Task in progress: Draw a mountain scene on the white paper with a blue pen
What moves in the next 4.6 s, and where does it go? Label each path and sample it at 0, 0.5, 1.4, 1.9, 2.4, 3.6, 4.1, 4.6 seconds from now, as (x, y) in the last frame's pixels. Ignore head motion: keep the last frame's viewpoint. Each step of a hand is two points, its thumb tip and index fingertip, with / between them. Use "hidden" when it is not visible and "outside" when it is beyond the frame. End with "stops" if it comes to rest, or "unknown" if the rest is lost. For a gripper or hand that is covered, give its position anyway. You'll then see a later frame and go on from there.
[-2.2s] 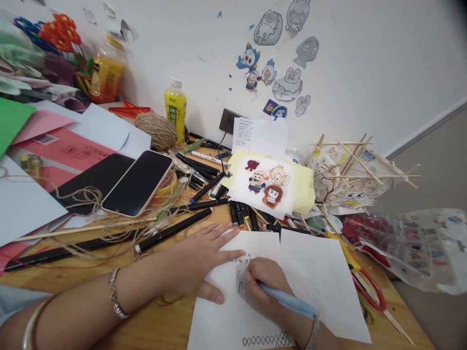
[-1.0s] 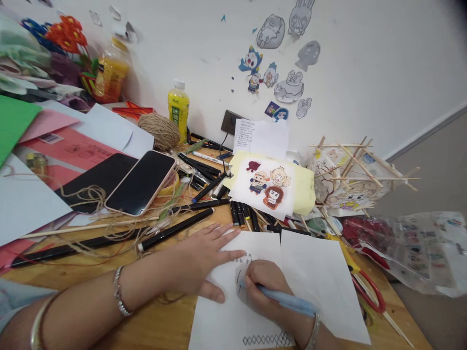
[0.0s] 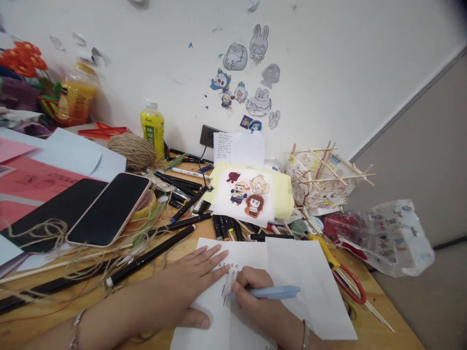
light blue pen: (267, 293) (264, 299) (264, 312) (262, 321) (261, 325) (266, 318) (266, 316) (267, 311)
left hand: (210, 332)/(228, 269) (212, 335)/(229, 271) (209, 337)/(230, 271) (208, 337)/(229, 274) (206, 341)/(229, 275) (209, 340)/(229, 273) stops
right hand: (234, 286)/(244, 300) (230, 290)/(243, 303) (225, 297)/(228, 300) (219, 313)/(233, 334) (220, 315)/(235, 333) (225, 303)/(235, 324) (225, 300)/(237, 323) (231, 293)/(240, 312)

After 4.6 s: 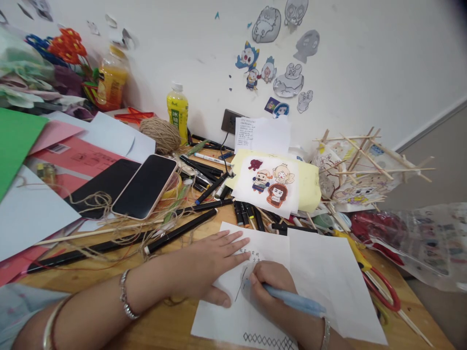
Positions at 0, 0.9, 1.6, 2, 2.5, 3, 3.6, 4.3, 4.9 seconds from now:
light blue pen: (287, 297) (306, 271) (287, 278) (287, 280) (290, 279) (289, 280) (292, 281) (290, 285) (342, 256)
right hand: (251, 275)/(260, 293) (271, 247)/(271, 262) (254, 262)/(268, 279) (254, 263)/(267, 278) (257, 263)/(270, 277) (255, 266)/(269, 281) (256, 271)/(269, 284) (253, 276)/(270, 289) (316, 226)/(316, 242)

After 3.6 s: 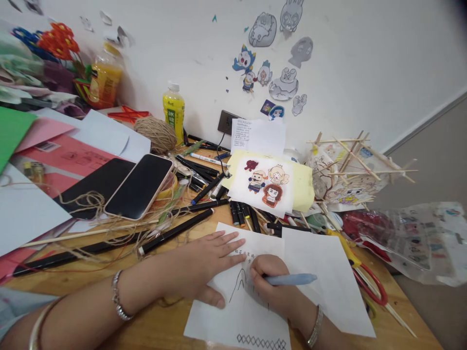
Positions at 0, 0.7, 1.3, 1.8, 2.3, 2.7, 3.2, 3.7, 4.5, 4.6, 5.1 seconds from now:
light blue pen: (286, 279) (284, 283) (334, 253) (321, 245) (284, 255) (283, 253) (285, 253) (309, 251) (296, 268) (321, 274) (290, 254)
white paper with handwriting and mountain sketch: (242, 286) (242, 286) (242, 286) (242, 286) (241, 283) (241, 282) (241, 264) (260, 267) (245, 274) (239, 265) (237, 261)
left hand: (224, 313)/(246, 259) (226, 311)/(245, 258) (229, 248)/(233, 231) (221, 232)/(221, 220) (222, 232)/(222, 218) (224, 232)/(223, 220) (227, 209)/(226, 197) (227, 208)/(229, 204) (235, 229)/(233, 222) (227, 230)/(231, 215) (232, 269)/(243, 264)
right hand: (251, 269)/(265, 282) (248, 275)/(265, 287) (310, 225)/(309, 240) (310, 220)/(306, 223) (273, 232)/(268, 235) (272, 231)/(265, 234) (263, 238)/(271, 234) (294, 224)/(293, 227) (281, 232)/(275, 225) (296, 234)/(283, 229) (256, 248)/(268, 260)

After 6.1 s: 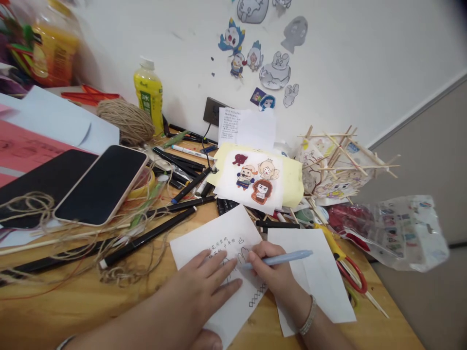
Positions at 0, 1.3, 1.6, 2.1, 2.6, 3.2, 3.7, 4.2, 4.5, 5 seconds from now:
light blue pen: (282, 259) (278, 262) (277, 264) (279, 266) (278, 266) (279, 264) (278, 262) (279, 273) (278, 276) (275, 278)
left hand: (218, 348)/(241, 285) (212, 344)/(241, 288) (213, 343)/(241, 288) (213, 347)/(241, 288) (211, 348)/(240, 289) (213, 349)/(241, 288) (209, 347)/(239, 288) (205, 343)/(242, 293) (202, 345)/(243, 292) (202, 347)/(241, 294)
right hand: (246, 251)/(260, 272) (245, 255)/(260, 275) (246, 255)/(260, 274) (247, 253)/(259, 274) (246, 252)/(259, 273) (248, 251)/(261, 272) (248, 252)/(262, 273) (248, 260)/(258, 281) (245, 264)/(257, 283) (244, 265)/(257, 282)

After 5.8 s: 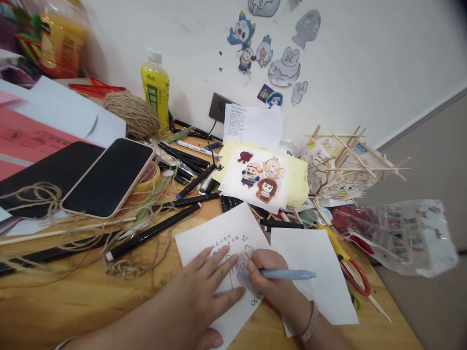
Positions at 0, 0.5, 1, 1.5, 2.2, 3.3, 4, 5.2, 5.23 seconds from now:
left hand: (204, 341)/(244, 291) (206, 342)/(243, 293) (205, 343)/(245, 291) (206, 338)/(244, 291) (205, 342)/(244, 294) outside/(240, 290) (203, 343)/(240, 287) stops

